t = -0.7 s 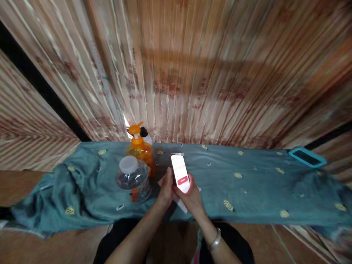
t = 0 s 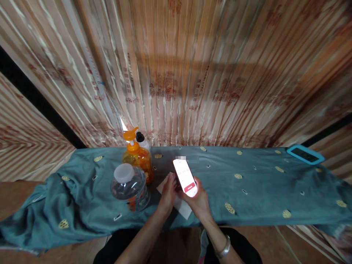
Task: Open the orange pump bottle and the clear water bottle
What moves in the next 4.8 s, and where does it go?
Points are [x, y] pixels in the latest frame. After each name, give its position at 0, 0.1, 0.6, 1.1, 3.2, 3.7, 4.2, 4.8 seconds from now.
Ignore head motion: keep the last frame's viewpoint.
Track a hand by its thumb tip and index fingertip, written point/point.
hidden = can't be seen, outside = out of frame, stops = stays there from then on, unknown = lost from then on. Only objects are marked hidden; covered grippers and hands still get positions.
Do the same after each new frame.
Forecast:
smartphone: [185, 177] [196, 176] [234, 181] [263, 179] [270, 176] stops
left hand: [171, 174]/[180, 173] [170, 174]/[179, 173] [165, 173]/[175, 175] [165, 176]/[174, 179] [171, 179]/[177, 181] [179, 199]/[180, 194] [110, 219]/[116, 204] [142, 190]/[113, 167]
right hand: [181, 191]/[190, 177] [189, 187]/[198, 176] [230, 187]/[241, 185] [258, 184]/[269, 185] unknown

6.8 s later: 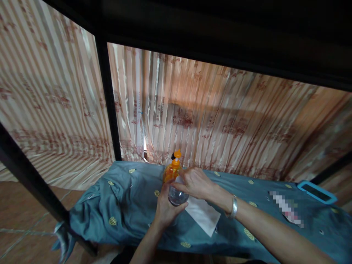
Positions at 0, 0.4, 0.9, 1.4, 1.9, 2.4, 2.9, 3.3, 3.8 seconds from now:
left hand: [186, 202]/[175, 182] [185, 204]/[174, 181] [182, 198]/[173, 180] [181, 193]/[176, 179] stops
right hand: [171, 184]/[182, 179] [172, 188]/[179, 183] [175, 190]/[179, 182] [175, 192]/[176, 180] [175, 191]/[179, 181] [174, 190]/[181, 182] [175, 189]/[181, 184] [176, 193]/[177, 182] [176, 188]/[179, 184]

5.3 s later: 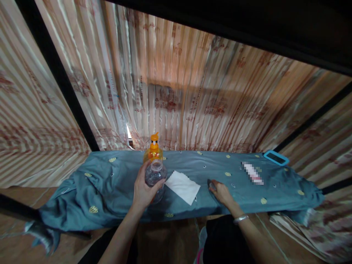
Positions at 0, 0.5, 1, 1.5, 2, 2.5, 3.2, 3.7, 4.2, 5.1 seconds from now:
clear water bottle: [156, 179] [156, 179] [156, 179] [157, 179] [157, 179] [158, 179] [155, 169] [152, 173] [157, 169] [157, 169]
orange soap bottle: [154, 155] [154, 155] [154, 155] [154, 155] [154, 155] [160, 156] [184, 170] [183, 171] stops
orange pump with tube: [155, 142] [155, 142] [155, 142] [155, 142] [155, 142] [164, 138] [194, 147] [190, 149] stops
left hand: [162, 178]/[151, 161] [161, 184]/[147, 165] [163, 186]/[145, 166] [163, 187]/[146, 166] [163, 188]/[149, 170] [162, 188]/[149, 170] [161, 177]/[149, 164] [161, 177]/[144, 162] [186, 183]/[174, 160] [189, 176]/[181, 166]
right hand: [211, 187]/[211, 182] [212, 182]/[215, 181] [214, 183]/[216, 183] [211, 183]/[218, 177] [155, 153]/[156, 144] [159, 146]/[160, 145] [188, 154]/[189, 153] [186, 157]/[186, 153] stops

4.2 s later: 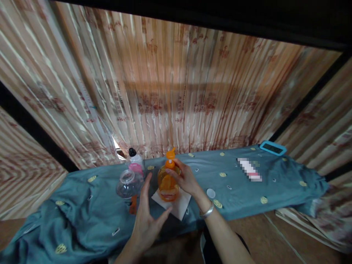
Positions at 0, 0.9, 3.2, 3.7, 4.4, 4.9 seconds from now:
orange pump with tube: [171, 159] [170, 161] [175, 165] stops
left hand: [166, 203]/[149, 178] [175, 189]/[167, 176] [178, 192]/[168, 177] stops
right hand: [166, 170]/[167, 166] [166, 172]/[164, 166] [172, 175]/[175, 163] [172, 175]/[177, 164] [174, 176]/[173, 164] [173, 177]/[173, 166]

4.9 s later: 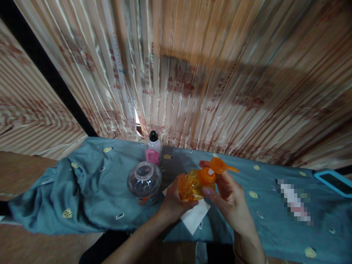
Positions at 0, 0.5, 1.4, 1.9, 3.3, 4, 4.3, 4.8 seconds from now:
orange soap bottle: [191, 186] [191, 187] [192, 186] [196, 187] [196, 183] [195, 185] [194, 197] [194, 197]
orange pump with tube: [211, 172] [211, 171] [213, 170] [245, 171] hidden [242, 198] [243, 202] [243, 202]
left hand: [200, 203]/[189, 178] [200, 203]/[189, 178] [200, 203]/[189, 179] [200, 206]/[190, 178] [198, 198]/[190, 176] [196, 200]/[183, 168] [192, 229]/[182, 198] [154, 199]/[125, 172]
right hand: [203, 187]/[206, 172] [205, 185]/[210, 163] [203, 181]/[206, 169] [224, 180]/[228, 167] unknown

